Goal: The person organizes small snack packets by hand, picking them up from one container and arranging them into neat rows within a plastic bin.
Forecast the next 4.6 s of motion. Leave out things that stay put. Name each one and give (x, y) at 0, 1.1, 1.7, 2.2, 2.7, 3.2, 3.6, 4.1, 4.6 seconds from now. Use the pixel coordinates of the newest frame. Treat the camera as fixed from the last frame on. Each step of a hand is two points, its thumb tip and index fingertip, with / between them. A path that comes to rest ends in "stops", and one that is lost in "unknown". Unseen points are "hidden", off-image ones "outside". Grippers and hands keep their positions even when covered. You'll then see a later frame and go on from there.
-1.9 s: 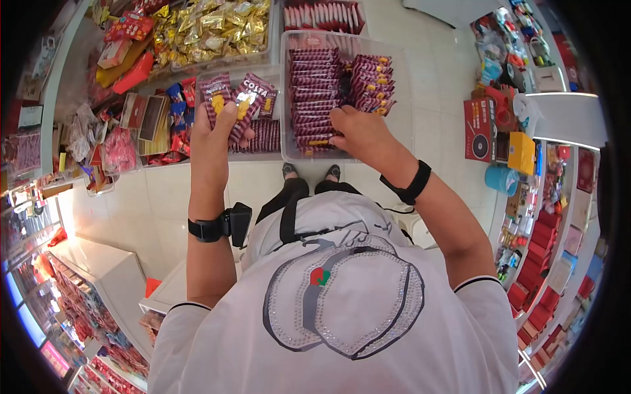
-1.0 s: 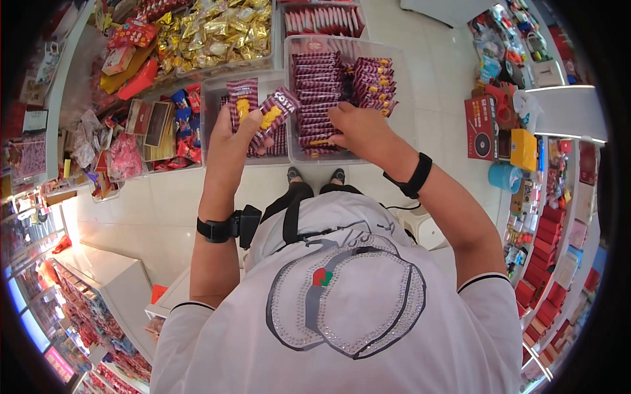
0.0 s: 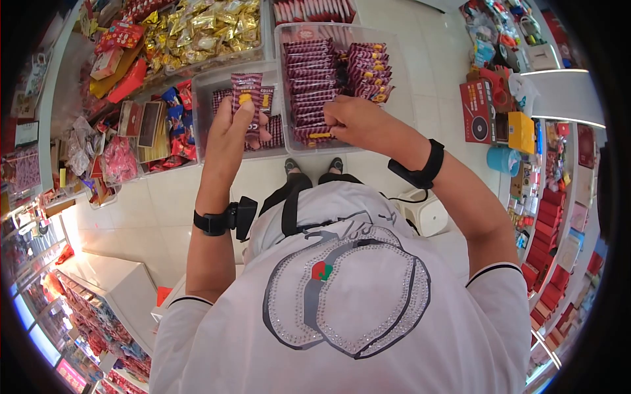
purple Costa snack packet: (246, 98) (288, 105) (326, 121) (317, 137) (316, 102) (309, 83) (321, 79) (308, 139) (315, 141)
left hand: (248, 101)/(257, 105) (285, 116)/(287, 111) (259, 110)/(259, 104) (251, 124)/(251, 118) (261, 115)/(256, 104) (291, 99)/(293, 101) (290, 100)/(293, 96) (234, 117)/(239, 115) (232, 123)/(237, 125)
right hand: (336, 129)/(334, 122) (331, 95)/(328, 78) (348, 112)/(348, 107) (333, 128)/(334, 125) (340, 97)/(339, 91) (349, 61)/(347, 50) (324, 88)/(328, 86) (324, 141)/(321, 129) (335, 138)/(338, 132)

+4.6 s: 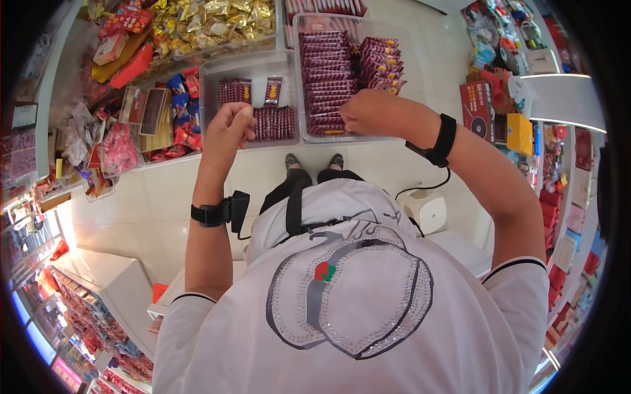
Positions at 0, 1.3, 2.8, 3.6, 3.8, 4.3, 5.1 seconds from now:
purple Costa snack packet: (273, 91) (275, 90) (337, 73) (345, 86) (344, 90) (339, 114) (341, 115)
left hand: (247, 107)/(251, 110) (279, 91)/(271, 87) (310, 63)/(320, 67) (339, 82)/(329, 64) (327, 79)/(318, 64) (303, 98)/(299, 94) (355, 130)/(355, 115)
right hand: (351, 127)/(354, 122) (414, 110)/(407, 113) (372, 76)/(366, 70) (374, 80)/(364, 64) (368, 92)/(363, 81) (357, 107)/(359, 104) (356, 107)/(354, 102)

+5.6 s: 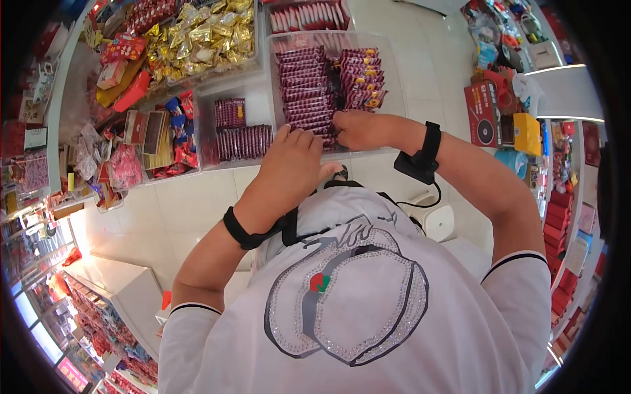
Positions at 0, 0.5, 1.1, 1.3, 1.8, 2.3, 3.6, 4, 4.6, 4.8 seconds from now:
left hand: (333, 168)/(320, 139) (330, 166)/(310, 146) (326, 157)/(316, 130) (325, 140)/(325, 110) (331, 128)/(336, 101) (341, 131)/(351, 116) (335, 94)/(330, 85) (329, 113)/(328, 102) (245, 72)/(235, 61) (213, 92)/(205, 88)
right hand: (340, 137)/(342, 130) (339, 139)/(335, 137) (354, 119)/(345, 115) (384, 100)/(368, 92) (403, 109)/(390, 97) (403, 108)/(392, 100) (400, 108)/(389, 104) unknown

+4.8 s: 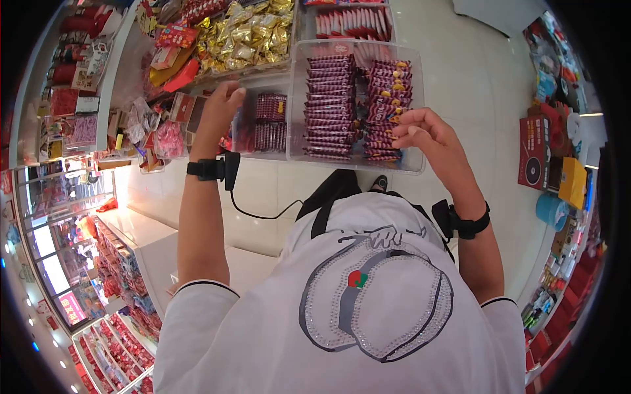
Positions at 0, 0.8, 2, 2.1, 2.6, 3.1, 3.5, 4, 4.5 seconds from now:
purple Costa snack packet: hidden (274, 106) (247, 95) (242, 93) (268, 94) (281, 102) (292, 82) (319, 54) (320, 51)
purple Costa snack packet: hidden hidden hidden hidden hidden hidden (277, 79) (262, 87) (266, 89)
purple Costa snack packet: hidden hidden hidden hidden (270, 89) (274, 84) (253, 74) (241, 85) (244, 84)
left hand: (243, 90)/(238, 85) (273, 108)/(262, 104) (256, 99)/(256, 96) (251, 98)/(256, 94) (279, 104)/(284, 92) (278, 94)/(285, 85) (261, 80)/(267, 78) (247, 87)/(251, 87) (252, 87)/(254, 89)
right hand: (413, 129)/(403, 121) (385, 108)/(380, 104) (337, 85)/(336, 82) (303, 78)/(304, 69) (290, 82)/(289, 66) (311, 97)/(319, 84) (328, 77)/(336, 74) (347, 52)/(352, 50) (349, 50)/(353, 49)

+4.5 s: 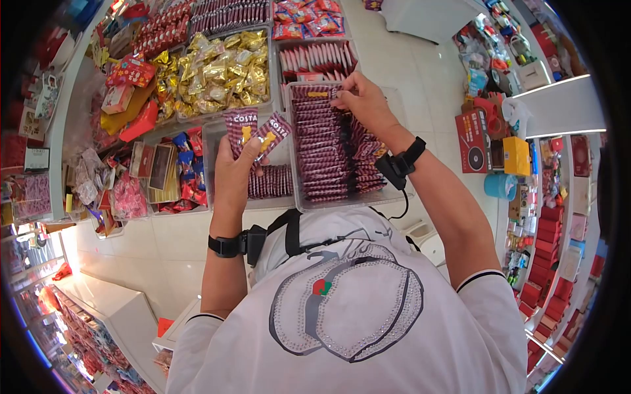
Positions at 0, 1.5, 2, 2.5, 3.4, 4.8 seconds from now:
purple Costa snack packet: (269, 138) (275, 139) (290, 138) (302, 135) (318, 100) (315, 102)
purple Costa snack packet: (244, 133) (251, 132) (267, 124) (275, 120) (266, 133) (270, 136)
purple Costa snack packet: hidden hidden hidden (256, 120) (247, 132) (251, 133)
left hand: (256, 137)/(252, 138) (263, 137)/(258, 136) (280, 132)/(275, 127) (266, 125)/(273, 127) (257, 134)/(263, 137) (260, 136)/(267, 138)
right hand: (340, 92)/(344, 91) (329, 92)/(343, 87) (308, 122)/(308, 120) (326, 123)/(324, 123) (339, 95)/(340, 94) (336, 95)/(348, 96)

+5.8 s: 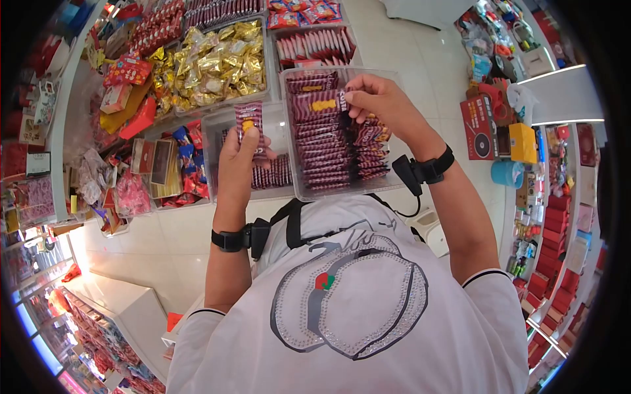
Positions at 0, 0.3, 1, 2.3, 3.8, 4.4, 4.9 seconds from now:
purple Costa snack packet: (321, 103) (317, 91) (313, 92) (314, 87) (314, 87) hidden hidden
purple Costa snack packet: (249, 126) (251, 129) (253, 131) (282, 119) (312, 143) (319, 98) (313, 98)
left hand: (252, 127)/(259, 132) (254, 130)/(261, 135) (257, 131)/(263, 136) (288, 125)/(288, 125) (303, 134)/(299, 127) (266, 128)/(266, 123) (266, 138)/(267, 134)
right hand: (348, 95)/(346, 95) (340, 85)/(340, 84) (334, 85)/(340, 82) (311, 104)/(307, 100) (324, 150)/(327, 139) (340, 93)/(338, 85) (331, 94)/(331, 88)

